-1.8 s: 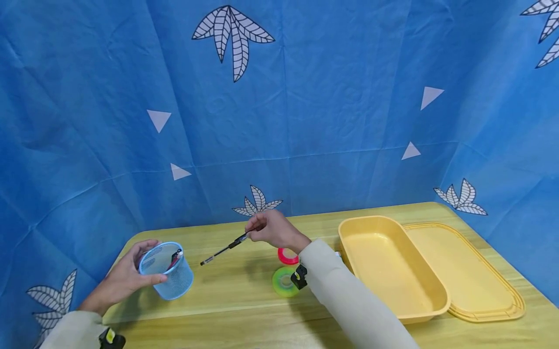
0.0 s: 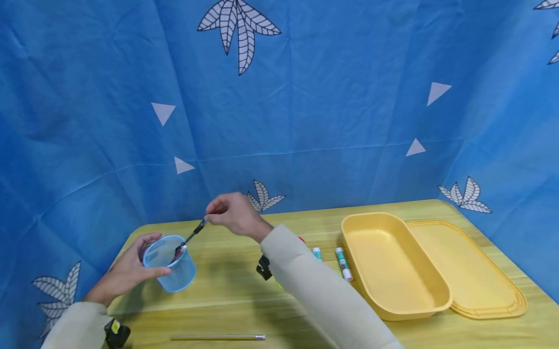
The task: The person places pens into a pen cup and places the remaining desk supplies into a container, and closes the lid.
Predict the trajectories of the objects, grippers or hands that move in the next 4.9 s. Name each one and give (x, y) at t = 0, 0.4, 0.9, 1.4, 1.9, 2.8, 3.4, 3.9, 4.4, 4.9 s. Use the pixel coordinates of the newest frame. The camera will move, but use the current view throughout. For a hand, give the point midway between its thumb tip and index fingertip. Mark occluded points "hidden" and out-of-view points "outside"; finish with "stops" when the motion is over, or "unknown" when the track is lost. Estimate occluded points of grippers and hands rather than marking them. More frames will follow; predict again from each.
black pen: (190, 238) (181, 244) stops
right hand: (209, 217) (198, 225) (212, 222) (215, 227) (212, 231) (193, 229) (217, 241) (238, 269) (252, 295) (259, 322)

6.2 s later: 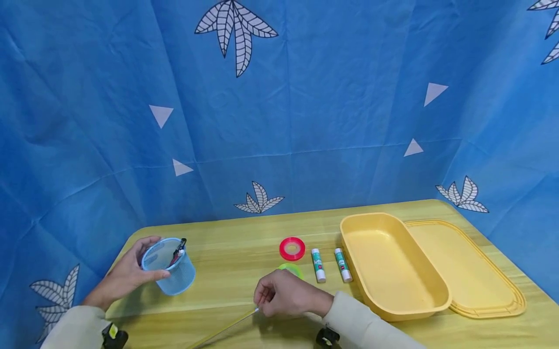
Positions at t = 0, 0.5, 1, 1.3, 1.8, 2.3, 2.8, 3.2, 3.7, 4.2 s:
yellow pencil: (224, 330) (227, 276) (217, 242) (211, 238) (206, 230) (197, 232) (193, 236) (189, 238) (184, 242) (180, 247)
right hand: (263, 306) (266, 254) (258, 224) (252, 216) (242, 208) (231, 209) (219, 213) (209, 216) (199, 221) (197, 232)

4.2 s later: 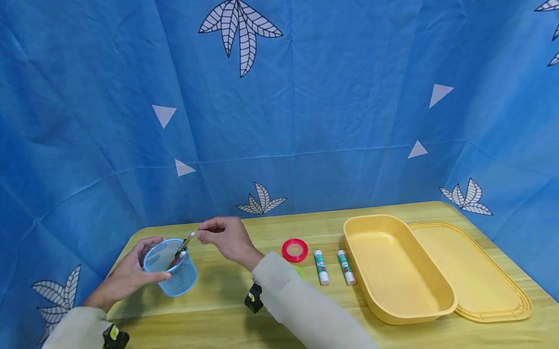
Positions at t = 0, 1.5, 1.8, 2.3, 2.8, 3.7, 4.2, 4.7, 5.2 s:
left hand: (170, 252) (176, 243) (183, 235) (199, 218) (220, 215) (262, 231) (274, 249) (284, 262) (289, 268)
right hand: (200, 233) (247, 215) (266, 211) (305, 214) (341, 224) (382, 236) (410, 245) (428, 254) (434, 261)

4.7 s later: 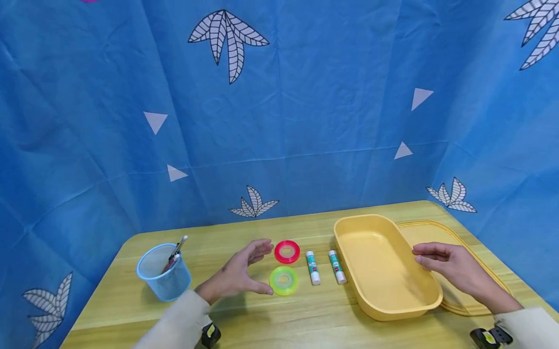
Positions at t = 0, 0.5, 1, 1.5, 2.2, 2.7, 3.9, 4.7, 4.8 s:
green tape roll: (284, 281) (284, 281) (284, 281) (283, 281) (287, 273) (308, 264) (341, 253) (358, 253) (359, 253)
left hand: (275, 262) (280, 269) (283, 269) (287, 274) (289, 265) (308, 256) (342, 246) (359, 246) (360, 245)
right hand: (414, 251) (420, 257) stops

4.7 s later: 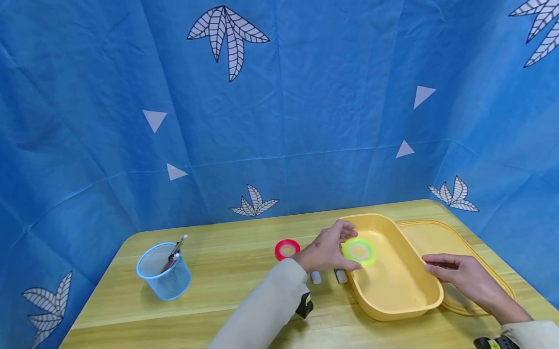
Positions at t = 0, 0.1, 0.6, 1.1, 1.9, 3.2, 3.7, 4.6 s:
green tape roll: (359, 253) (360, 253) (371, 265) stops
left hand: (360, 246) (361, 245) (359, 241) (351, 240) (326, 241) (295, 247) (292, 246) (295, 242)

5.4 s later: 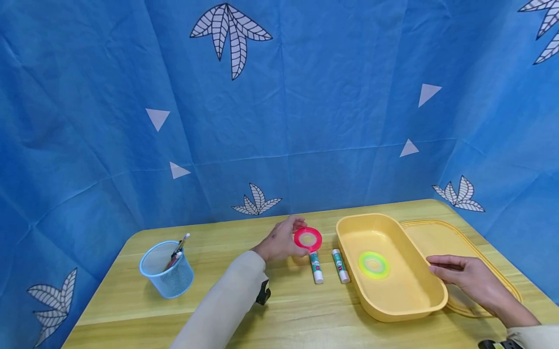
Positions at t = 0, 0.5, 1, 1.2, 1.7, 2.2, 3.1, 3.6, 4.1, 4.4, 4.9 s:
red tape roll: (307, 239) (318, 236) (328, 236) (331, 237) (342, 238) (352, 242) (368, 257) (362, 262) stops
left hand: (310, 234) (320, 232) (329, 232) (334, 233) (344, 233) (355, 236) (370, 243) (360, 239) (350, 241) (340, 245) (329, 250)

